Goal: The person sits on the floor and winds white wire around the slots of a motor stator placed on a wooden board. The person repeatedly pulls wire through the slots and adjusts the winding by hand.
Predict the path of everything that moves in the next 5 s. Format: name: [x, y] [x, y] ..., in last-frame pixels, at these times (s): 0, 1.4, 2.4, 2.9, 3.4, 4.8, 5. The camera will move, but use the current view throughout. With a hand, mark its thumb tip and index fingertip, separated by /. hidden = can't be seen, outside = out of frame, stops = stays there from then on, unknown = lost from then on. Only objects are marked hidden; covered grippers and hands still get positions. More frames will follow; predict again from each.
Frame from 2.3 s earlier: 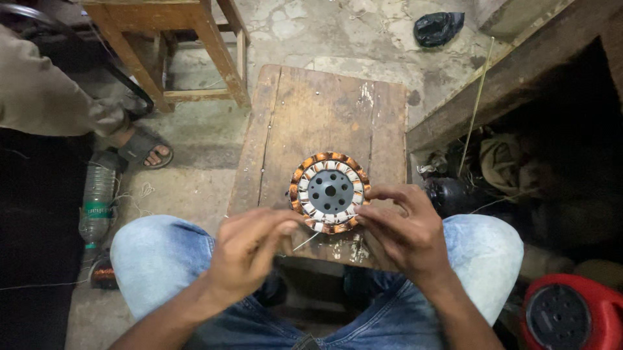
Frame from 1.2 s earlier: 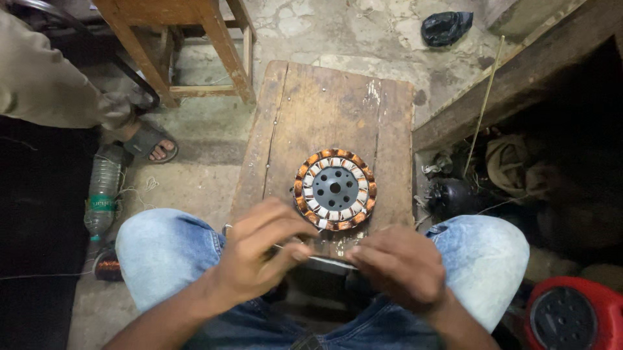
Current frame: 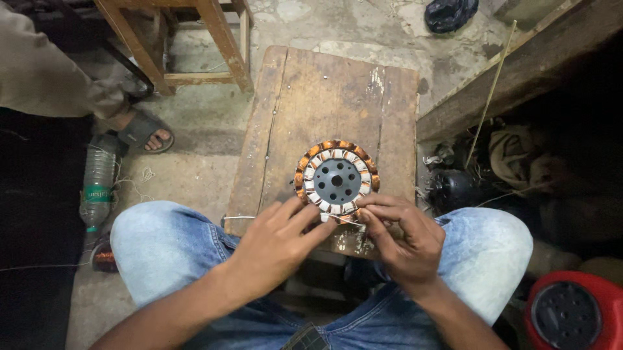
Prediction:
white wire: [341, 220] [348, 277] [316, 227] [328, 227] [334, 268] [317, 246] [315, 249]
left hand: [313, 243]/[334, 219] [330, 320]/[317, 304] [308, 255]/[308, 244] [308, 245]/[323, 229] [322, 318]/[332, 315] [310, 276]/[320, 280] [314, 278]/[321, 282]
right hand: [365, 211]/[371, 208] [356, 217]/[365, 214] [349, 207]/[349, 199] [341, 224]/[342, 207] [335, 305]/[328, 291] [339, 331]/[336, 325] [333, 283]/[343, 273]

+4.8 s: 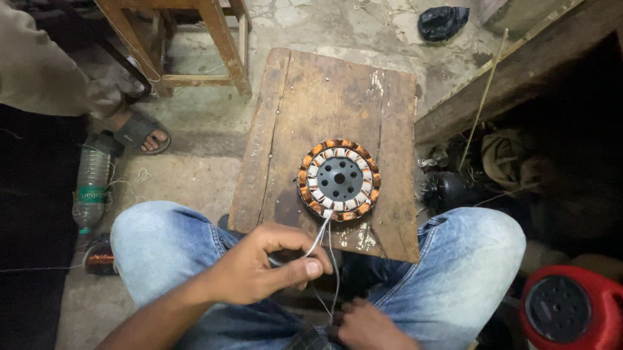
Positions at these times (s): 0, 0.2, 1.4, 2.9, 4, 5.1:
white wire: [318, 243] [317, 245] [319, 239] [316, 240] [331, 250] [329, 222]
left hand: [316, 268]/[324, 273] [319, 270]/[325, 275] [320, 265]/[325, 267] [321, 272]/[324, 268] [330, 272]/[343, 268] [283, 204]/[299, 194]
right hand: [337, 330]/[335, 323] [334, 280]/[344, 270] [327, 303]/[337, 293] [328, 240]/[341, 228] [330, 261]/[329, 234] [344, 198]/[346, 191]

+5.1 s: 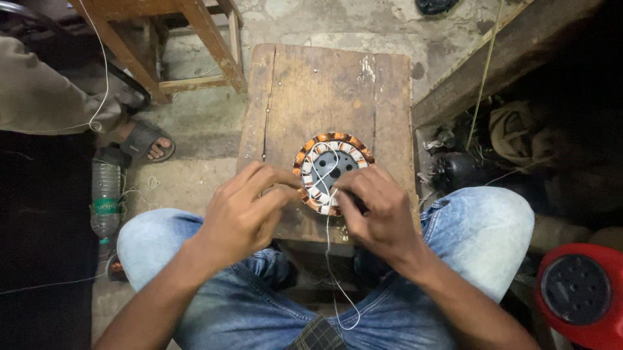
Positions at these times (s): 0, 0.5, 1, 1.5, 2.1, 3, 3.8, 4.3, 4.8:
white wire: [328, 219] [329, 223] [328, 225] [327, 273] [332, 273] [362, 284] [339, 302] [335, 265] [272, 232]
left hand: [279, 206]/[293, 194] [305, 229]/[328, 205] [313, 227]/[332, 201] [303, 221]/[331, 201] [311, 223]/[329, 201] [337, 302]/[339, 278] [320, 327]/[323, 319] [334, 308]/[326, 249] [154, 236]/[138, 220]
right hand: [342, 194]/[342, 187] [336, 187]/[340, 179] [325, 241]/[339, 225] [336, 282]/[350, 261] [345, 303]/[344, 300] [423, 287]/[413, 292] [375, 298]/[371, 285] [354, 287]/[354, 276] [428, 220]/[427, 202]

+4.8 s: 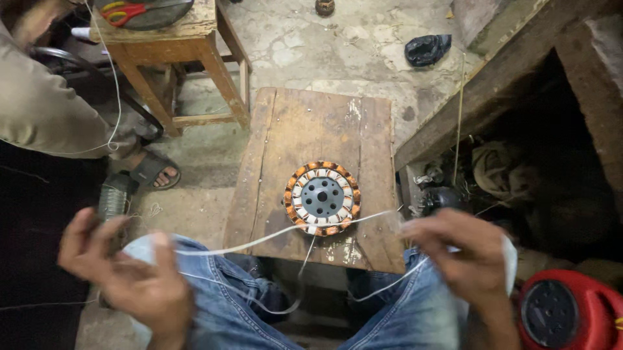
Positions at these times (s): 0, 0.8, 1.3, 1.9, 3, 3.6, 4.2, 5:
white wire: [263, 240] [262, 198] [261, 190] [269, 195] [342, 262] [228, 231] [223, 233] [220, 233]
left hand: [162, 236]/[150, 223] [291, 228]/[278, 196] [183, 187]/[173, 174] [190, 204]/[202, 206] [300, 323]/[295, 307] [313, 263]/[316, 248] [310, 250]/[306, 241] [313, 249]/[298, 245]
right hand: [404, 237]/[402, 221] [345, 241]/[344, 229] [399, 195]/[404, 185] [393, 194]/[396, 181] [393, 189]/[392, 173] [350, 260]/[338, 247] [327, 258]/[325, 234] [356, 221]/[356, 215]

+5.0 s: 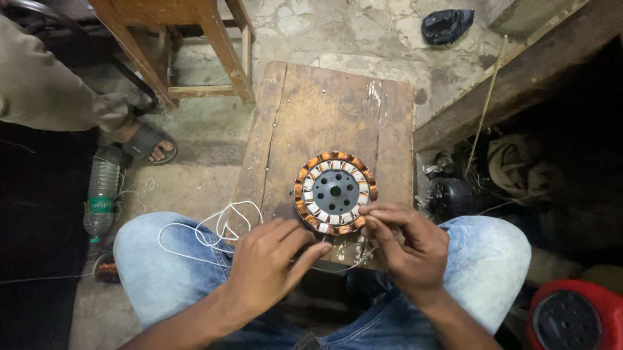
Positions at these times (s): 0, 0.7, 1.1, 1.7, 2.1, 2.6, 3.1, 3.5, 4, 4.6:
white wire: [224, 228] [224, 229] [223, 229] [223, 229] [226, 228] [234, 232] [313, 277] [293, 251] [322, 270] [321, 272]
left hand: [324, 250]/[307, 243] [317, 248]/[305, 243] [313, 248]/[320, 227] [315, 256]/[328, 237] [325, 254]/[332, 241] [330, 285]/[333, 264] [323, 333]/[327, 323] [293, 274]/[304, 279] [321, 318]/[321, 308] [314, 321]/[316, 315]
right hand: [373, 222]/[374, 215] [353, 217]/[352, 209] [344, 219]/[345, 211] [342, 220]/[343, 211] [342, 221]/[343, 211] [305, 340]/[293, 329] [335, 303]/[332, 281] [334, 334]/[329, 322] [329, 284]/[333, 277] [328, 259]/[334, 247]

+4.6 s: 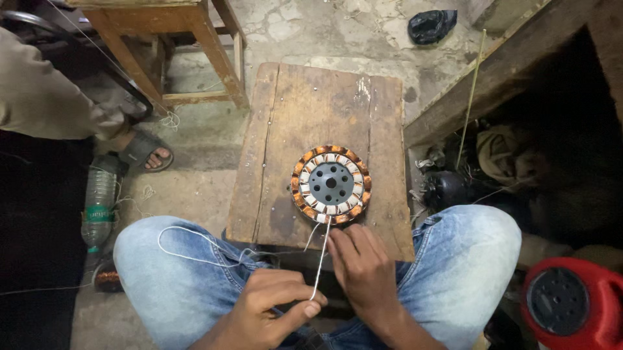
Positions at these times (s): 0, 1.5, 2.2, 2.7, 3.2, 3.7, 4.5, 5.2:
white wire: [320, 261] [321, 263] [313, 268] [320, 269] [333, 209] [326, 200] stops
left hand: [316, 307]/[317, 301] [319, 326]/[320, 314] [309, 333]/[313, 326] [324, 337]/[332, 337] [294, 165]/[295, 140] [308, 220]/[307, 203] [310, 231]/[316, 207] [309, 232]/[327, 208]
right hand: [327, 249]/[332, 237] [335, 317]/[332, 309] [327, 305]/[320, 294] [333, 273]/[319, 249] [334, 251]/[331, 244] [330, 206]/[335, 202] [329, 200]/[339, 202] [323, 243]/[336, 232]

